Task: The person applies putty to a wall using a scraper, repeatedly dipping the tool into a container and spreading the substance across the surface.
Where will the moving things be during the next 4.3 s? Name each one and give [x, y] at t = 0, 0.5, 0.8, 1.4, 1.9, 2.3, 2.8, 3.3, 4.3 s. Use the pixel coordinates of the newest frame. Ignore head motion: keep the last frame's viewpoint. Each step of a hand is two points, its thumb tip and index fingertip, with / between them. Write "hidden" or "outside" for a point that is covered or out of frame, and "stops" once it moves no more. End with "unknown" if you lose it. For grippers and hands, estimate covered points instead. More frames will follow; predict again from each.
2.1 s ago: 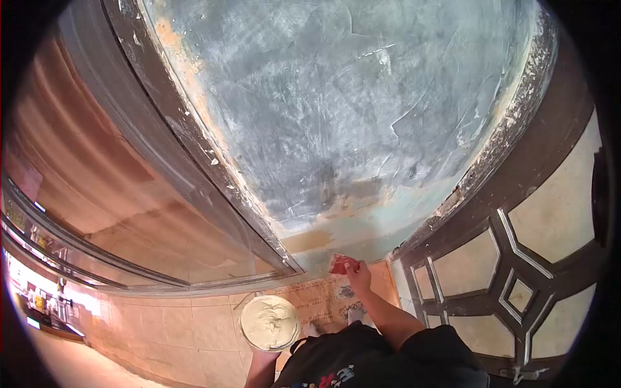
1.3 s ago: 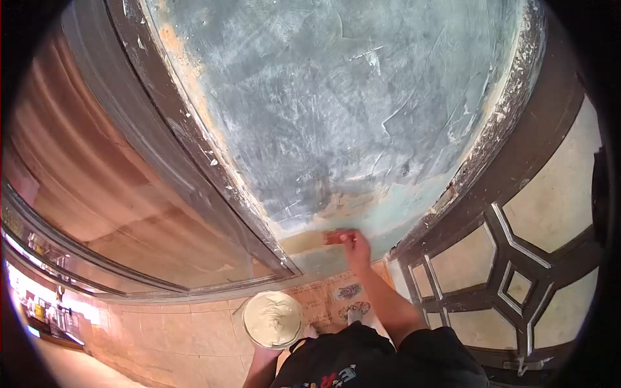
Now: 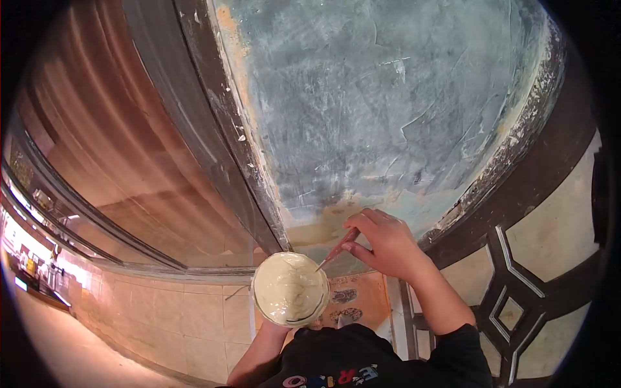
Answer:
round tub of cream putty: [290, 289] [288, 280] [293, 277] [317, 298] [302, 285] [301, 282] [297, 285] [294, 285] [284, 295]
red plastic scraper: [339, 247] [338, 236] [332, 230] [304, 253] [318, 255] [292, 282] [292, 266] [284, 258] [346, 269]
left hand: [273, 278]/[291, 262] [260, 282]/[280, 256] [246, 288]/[277, 253] [276, 265]/[310, 256] [257, 267]/[294, 249] [252, 278]/[288, 250] [257, 278]/[293, 247] [265, 276]/[289, 251] [265, 281]/[285, 271]
right hand: [351, 243]/[354, 229] [356, 259]/[348, 262] [355, 256]/[351, 261] [333, 270]/[336, 273] [336, 277]/[338, 278] [308, 269]/[303, 262] [306, 260]/[303, 247] [301, 245]/[296, 232] [353, 269]/[355, 266]

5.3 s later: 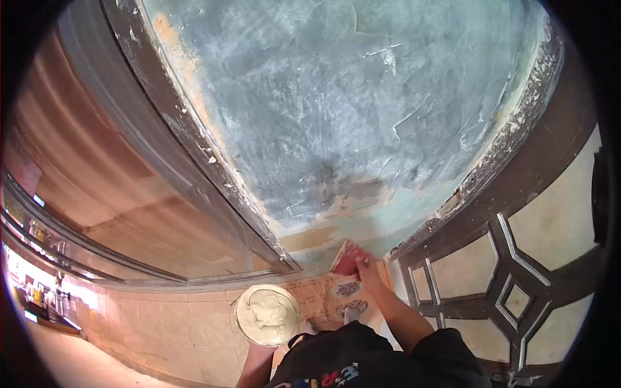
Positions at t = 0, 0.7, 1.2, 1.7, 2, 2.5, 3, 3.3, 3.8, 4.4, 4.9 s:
round tub of cream putty: [268, 315] [260, 315] [247, 317] [248, 317] [250, 317] [246, 322] [245, 324] [246, 321] [246, 318] [243, 316] [240, 321]
red plastic scraper: [349, 259] [317, 240] [314, 255] [320, 265] [310, 243] [306, 249] [304, 254] [305, 257] [300, 253] [319, 265] [313, 267]
left hand: [247, 311]/[266, 296] [243, 309]/[261, 297] [235, 313]/[250, 299] [239, 315]/[249, 301] [243, 317]/[250, 301] [244, 321]/[249, 303] [245, 324]/[246, 306] [246, 326]/[245, 307] [232, 317]/[247, 303] [238, 319]/[243, 302] [240, 325]/[239, 305]
right hand: [356, 257]/[358, 256] [326, 239]/[325, 243] [322, 253]/[322, 256] [325, 263]/[326, 267] [315, 244]/[316, 244] [311, 251]/[310, 250] [311, 254]/[308, 254] [309, 253]/[311, 254] [309, 254]/[312, 253] [328, 264]/[329, 266] [319, 266]/[322, 269]

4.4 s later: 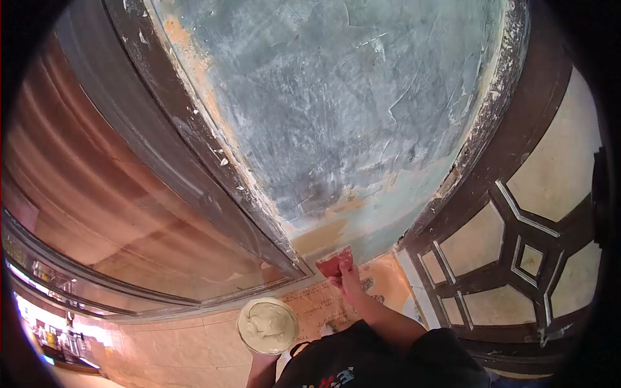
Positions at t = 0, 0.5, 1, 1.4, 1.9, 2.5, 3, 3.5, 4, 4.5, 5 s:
round tub of cream putty: [268, 325] [267, 330] [271, 330] [275, 328] [272, 329] [274, 330] [287, 325] [302, 319] [322, 312] [335, 312] [335, 309]
red plastic scraper: [334, 263] [328, 266] [335, 249] [330, 244] [315, 257] [319, 266] [354, 254] [381, 230] [356, 230] [350, 243] [380, 249]
left hand: [263, 328]/[265, 311] [267, 333]/[263, 314] [287, 335]/[267, 316] [285, 333]/[268, 315] [290, 334]/[271, 316] [282, 334]/[270, 317] [293, 328]/[283, 312] [306, 324]/[297, 307] [333, 316]/[317, 299] [350, 315]/[330, 300] [321, 308]/[326, 290]
right hand: [342, 260]/[343, 262] [333, 264]/[337, 266] [338, 250]/[343, 251] [336, 247]/[339, 247] [323, 257]/[320, 256] [326, 265]/[332, 264] [361, 253]/[364, 253] [383, 232]/[388, 234] [362, 232]/[367, 233] [356, 244]/[362, 244] [389, 246]/[391, 248]

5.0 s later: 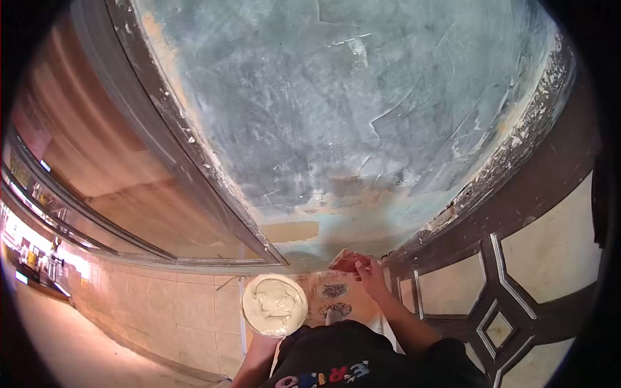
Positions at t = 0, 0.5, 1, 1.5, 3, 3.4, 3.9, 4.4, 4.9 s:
round tub of cream putty: [275, 305] [263, 288] [226, 279] [227, 277] [268, 299] [270, 299] [266, 297] [262, 294] [259, 295]
red plastic scraper: [347, 262] [316, 250] [260, 243] [235, 238] [256, 277] [278, 290] [277, 266] [274, 273] [302, 249]
left hand: [261, 299]/[273, 284] [236, 275]/[263, 260] [193, 274]/[215, 248] [185, 273]/[218, 246] [228, 266]/[267, 262] [223, 269]/[265, 262] [224, 273]/[262, 263] [220, 272]/[251, 261] [220, 275]/[253, 263]
right hand: [356, 263]/[359, 265] [332, 257]/[333, 244] [286, 274]/[273, 273] [267, 269]/[260, 270] [273, 300]/[262, 300] [264, 277]/[271, 258] [266, 247]/[275, 231] [265, 252]/[273, 234] [299, 229]/[307, 219]

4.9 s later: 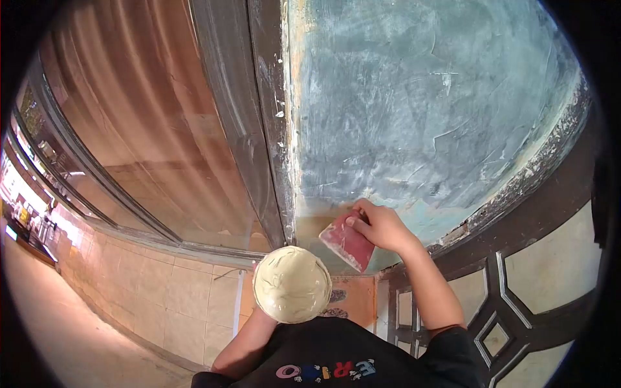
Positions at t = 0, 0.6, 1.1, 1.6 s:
round tub of cream putty: [292, 284] [293, 275] [285, 270] [280, 257]
red plastic scraper: [348, 241] [335, 267] [353, 243] [323, 229]
left hand: [252, 260]/[291, 252] [250, 255]/[286, 242] [251, 256]/[284, 243] [280, 253]/[288, 233]
right hand: [350, 221]/[356, 214] [328, 245]/[325, 247] [362, 227]/[364, 215] [342, 256]/[329, 254]

